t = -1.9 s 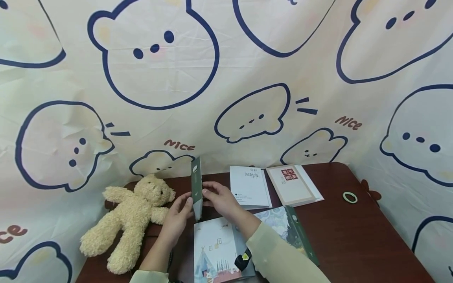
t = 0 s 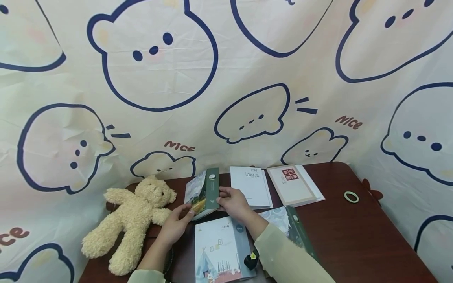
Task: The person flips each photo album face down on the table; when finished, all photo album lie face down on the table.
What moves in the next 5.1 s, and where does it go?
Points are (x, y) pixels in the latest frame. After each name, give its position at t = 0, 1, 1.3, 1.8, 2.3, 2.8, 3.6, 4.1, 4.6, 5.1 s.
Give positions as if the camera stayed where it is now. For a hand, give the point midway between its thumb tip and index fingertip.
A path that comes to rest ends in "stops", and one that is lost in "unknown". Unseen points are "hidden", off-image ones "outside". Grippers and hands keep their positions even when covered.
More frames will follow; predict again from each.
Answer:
left hand: (188, 208) (186, 211) (186, 212) (187, 211) (196, 207) (205, 203) (218, 200) (226, 199) stops
right hand: (213, 194) (213, 203) (214, 205) (218, 203) (226, 199) (238, 194) (252, 191) (254, 193) (253, 194) (247, 194)

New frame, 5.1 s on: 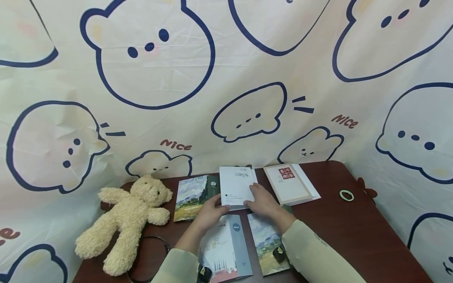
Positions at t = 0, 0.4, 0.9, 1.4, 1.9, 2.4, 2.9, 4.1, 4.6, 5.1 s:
white photo album: (239, 187) (238, 187) (235, 186) (232, 185) (229, 185) (225, 185) (221, 184) (227, 183) (234, 184) (238, 184)
left hand: (222, 200) (221, 200) (218, 198) (216, 197) (213, 193) (213, 192) (216, 189) (220, 189) (228, 196) (234, 204)
right hand: (243, 193) (243, 194) (241, 193) (238, 194) (234, 194) (229, 195) (226, 196) (231, 183) (238, 182) (244, 181)

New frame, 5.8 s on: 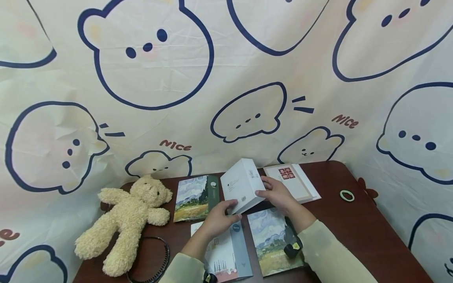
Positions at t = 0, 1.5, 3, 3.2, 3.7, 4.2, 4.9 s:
left hand: (235, 208) (234, 206) (269, 202) (272, 200) (276, 195) (275, 193) (271, 193)
right hand: (254, 184) (261, 191) (292, 186) (293, 187) (295, 188) (295, 189) (290, 191)

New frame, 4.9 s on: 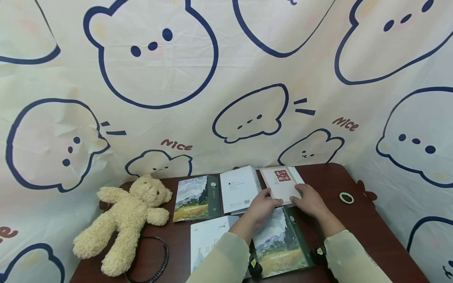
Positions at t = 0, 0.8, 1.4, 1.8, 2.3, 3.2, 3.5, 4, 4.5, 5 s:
beige photo album with red characters: (284, 186) (281, 185) (279, 183) (277, 181) (273, 180) (270, 177) (271, 177) (274, 176) (278, 176) (280, 176)
left hand: (272, 194) (270, 192) (267, 189) (268, 188) (269, 187) (271, 185) (272, 185) (271, 186) (276, 194) (278, 199)
right hand: (290, 192) (287, 192) (285, 190) (282, 189) (277, 188) (272, 187) (273, 185) (277, 178) (284, 173) (285, 174)

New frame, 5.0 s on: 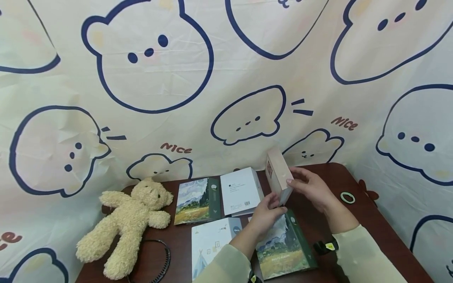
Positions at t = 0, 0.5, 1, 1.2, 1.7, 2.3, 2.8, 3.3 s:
beige photo album with red characters: (279, 177) (281, 178) (285, 179) (286, 179) (287, 180) (285, 182) stops
right hand: (284, 174) (288, 176) (293, 177) (296, 178) (301, 180) (302, 186) (301, 189) (303, 191)

